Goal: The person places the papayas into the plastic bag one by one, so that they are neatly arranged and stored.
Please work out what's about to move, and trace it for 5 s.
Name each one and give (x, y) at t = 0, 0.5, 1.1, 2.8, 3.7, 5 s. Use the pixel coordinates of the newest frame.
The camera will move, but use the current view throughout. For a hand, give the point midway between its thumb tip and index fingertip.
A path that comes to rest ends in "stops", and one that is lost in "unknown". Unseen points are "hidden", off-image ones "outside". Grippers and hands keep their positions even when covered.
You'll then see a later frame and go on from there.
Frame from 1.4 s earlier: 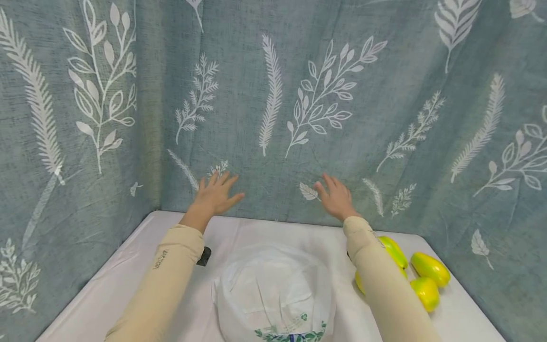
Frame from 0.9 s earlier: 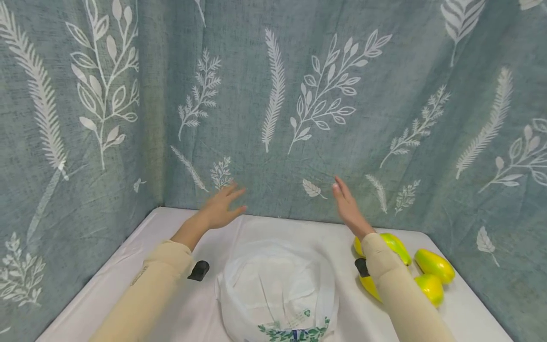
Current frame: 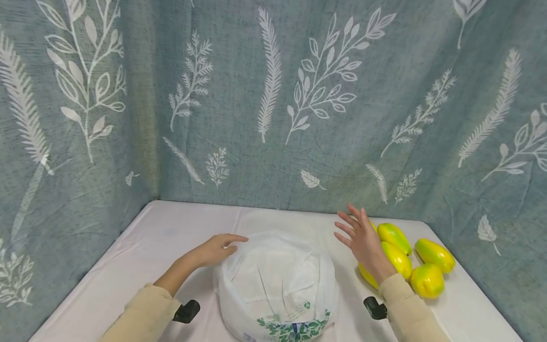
right hand: (342, 206) (352, 223) (384, 233) (450, 267) (429, 272) (423, 273)

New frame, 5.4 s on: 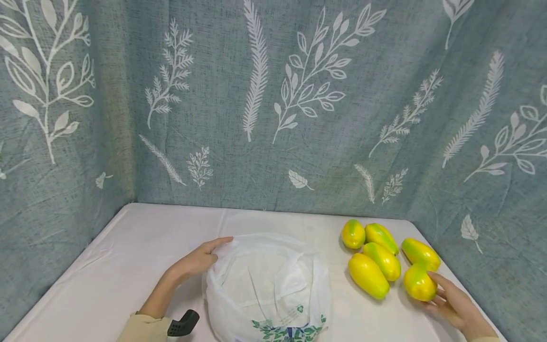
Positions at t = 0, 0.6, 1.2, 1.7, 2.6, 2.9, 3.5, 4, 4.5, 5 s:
yellow-green papaya: (421, 283) (413, 267) (385, 255) (355, 249) (327, 250) (312, 253) (288, 258) (273, 265) (263, 264) (250, 266)
right hand: (416, 272) (407, 252) (381, 241) (353, 235) (324, 237) (306, 239) (282, 243) (266, 249) (259, 251) (255, 251)

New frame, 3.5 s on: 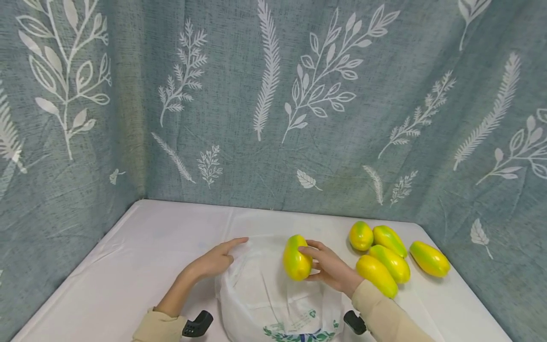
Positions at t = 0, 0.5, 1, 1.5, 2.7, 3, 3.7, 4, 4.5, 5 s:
yellow-green papaya: (297, 257) (281, 264) (272, 263) (258, 264) (252, 265) stops
right hand: (290, 242) (275, 248) (267, 250) (263, 250) (270, 251) (282, 247) (326, 244) (345, 244) (382, 249) (395, 262)

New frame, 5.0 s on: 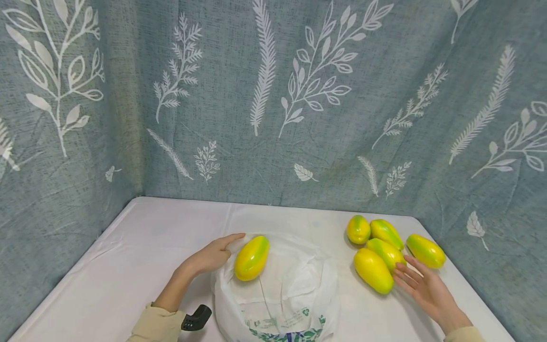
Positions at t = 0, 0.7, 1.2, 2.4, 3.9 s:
yellow-green papaya: (373, 271) (370, 270) (366, 276) (371, 281) (362, 264)
right hand: (393, 254) (378, 264) (371, 267) (366, 264) (358, 247)

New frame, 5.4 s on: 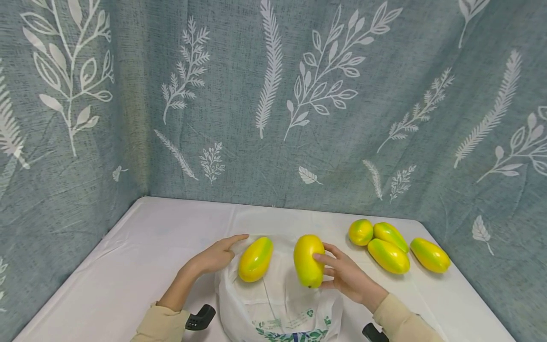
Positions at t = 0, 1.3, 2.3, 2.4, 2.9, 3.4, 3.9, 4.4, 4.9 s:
yellow-green papaya: (309, 261) (278, 282) (256, 303) stops
right hand: (305, 245) (272, 262) (247, 287) (246, 287) (243, 288) (241, 286) (243, 283) (257, 275) (294, 253)

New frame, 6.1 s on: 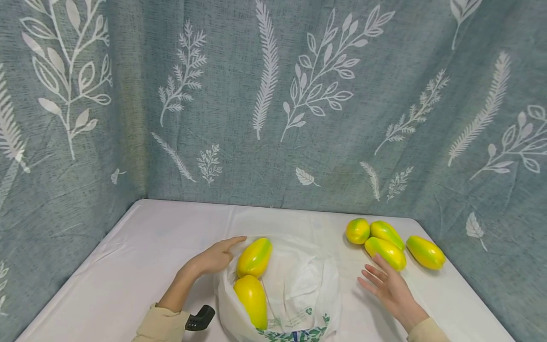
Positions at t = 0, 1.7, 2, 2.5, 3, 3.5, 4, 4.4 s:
yellow-green papaya: (385, 254) (384, 255) (385, 255) (384, 255) (386, 254) (390, 255) (374, 254) (360, 255)
right hand: (361, 252) (385, 256) (390, 257) (389, 253) (391, 254) (396, 255) (382, 248) (364, 247)

